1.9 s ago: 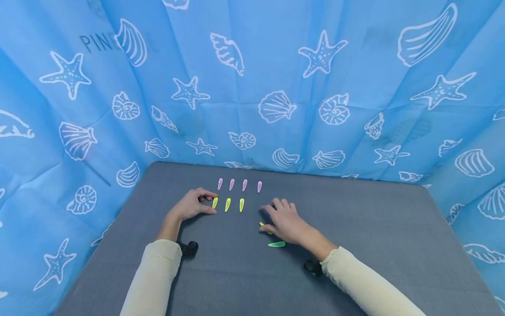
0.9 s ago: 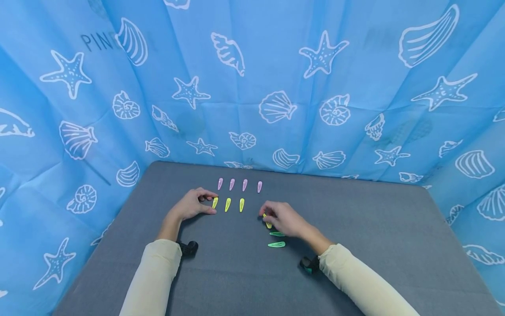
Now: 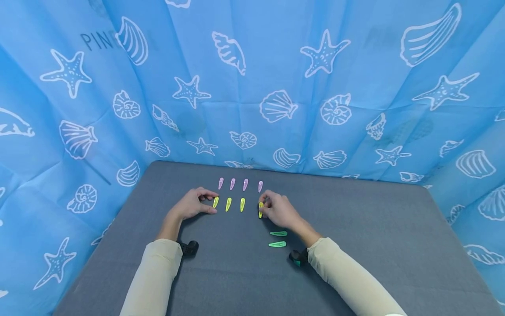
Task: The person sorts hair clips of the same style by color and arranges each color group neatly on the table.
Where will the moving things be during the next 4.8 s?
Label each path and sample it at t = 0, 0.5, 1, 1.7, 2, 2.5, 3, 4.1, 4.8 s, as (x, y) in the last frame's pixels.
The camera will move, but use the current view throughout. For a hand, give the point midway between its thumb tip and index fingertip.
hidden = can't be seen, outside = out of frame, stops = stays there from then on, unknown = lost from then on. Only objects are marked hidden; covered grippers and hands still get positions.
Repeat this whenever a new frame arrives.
green hair clip: (279, 233) (279, 233) (279, 233) (279, 233) (279, 233) (279, 233) (279, 234) (246, 217) (211, 224)
left hand: (223, 204) (222, 204) (222, 204) (225, 197) (243, 196) (277, 216) (289, 232) (254, 218) (218, 220)
right hand: (264, 207) (261, 200) (261, 202) (285, 199) (298, 206) (318, 225) (325, 241) (324, 250) (326, 251)

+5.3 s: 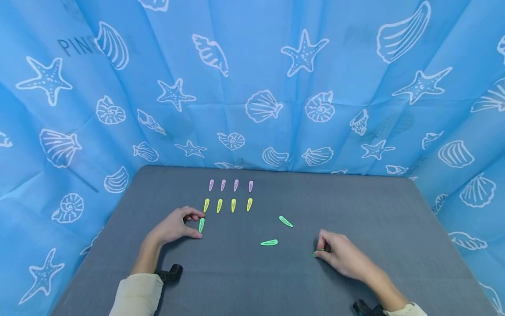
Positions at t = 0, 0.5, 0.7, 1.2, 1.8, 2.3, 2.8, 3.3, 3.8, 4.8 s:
green hair clip: (315, 254) (303, 244) (293, 239) (248, 223) (215, 226) stops
right hand: (322, 253) (306, 246) (292, 237) (252, 219) (218, 222) (219, 218) (223, 204) (251, 205) (275, 212) (286, 221)

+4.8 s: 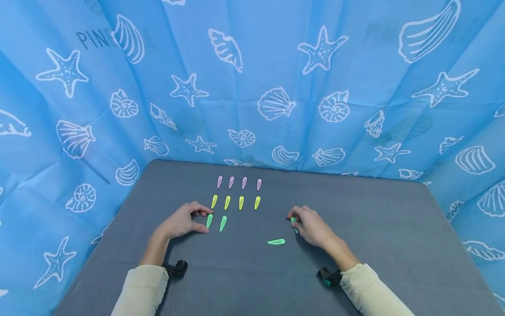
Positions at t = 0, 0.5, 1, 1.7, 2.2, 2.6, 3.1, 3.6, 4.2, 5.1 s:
green hair clip: (294, 224) (278, 219) (244, 220) (236, 223) stops
right hand: (295, 222) (282, 215) (250, 215) (241, 219) (241, 205) (248, 203) (266, 212) (279, 230) (279, 247) (279, 230)

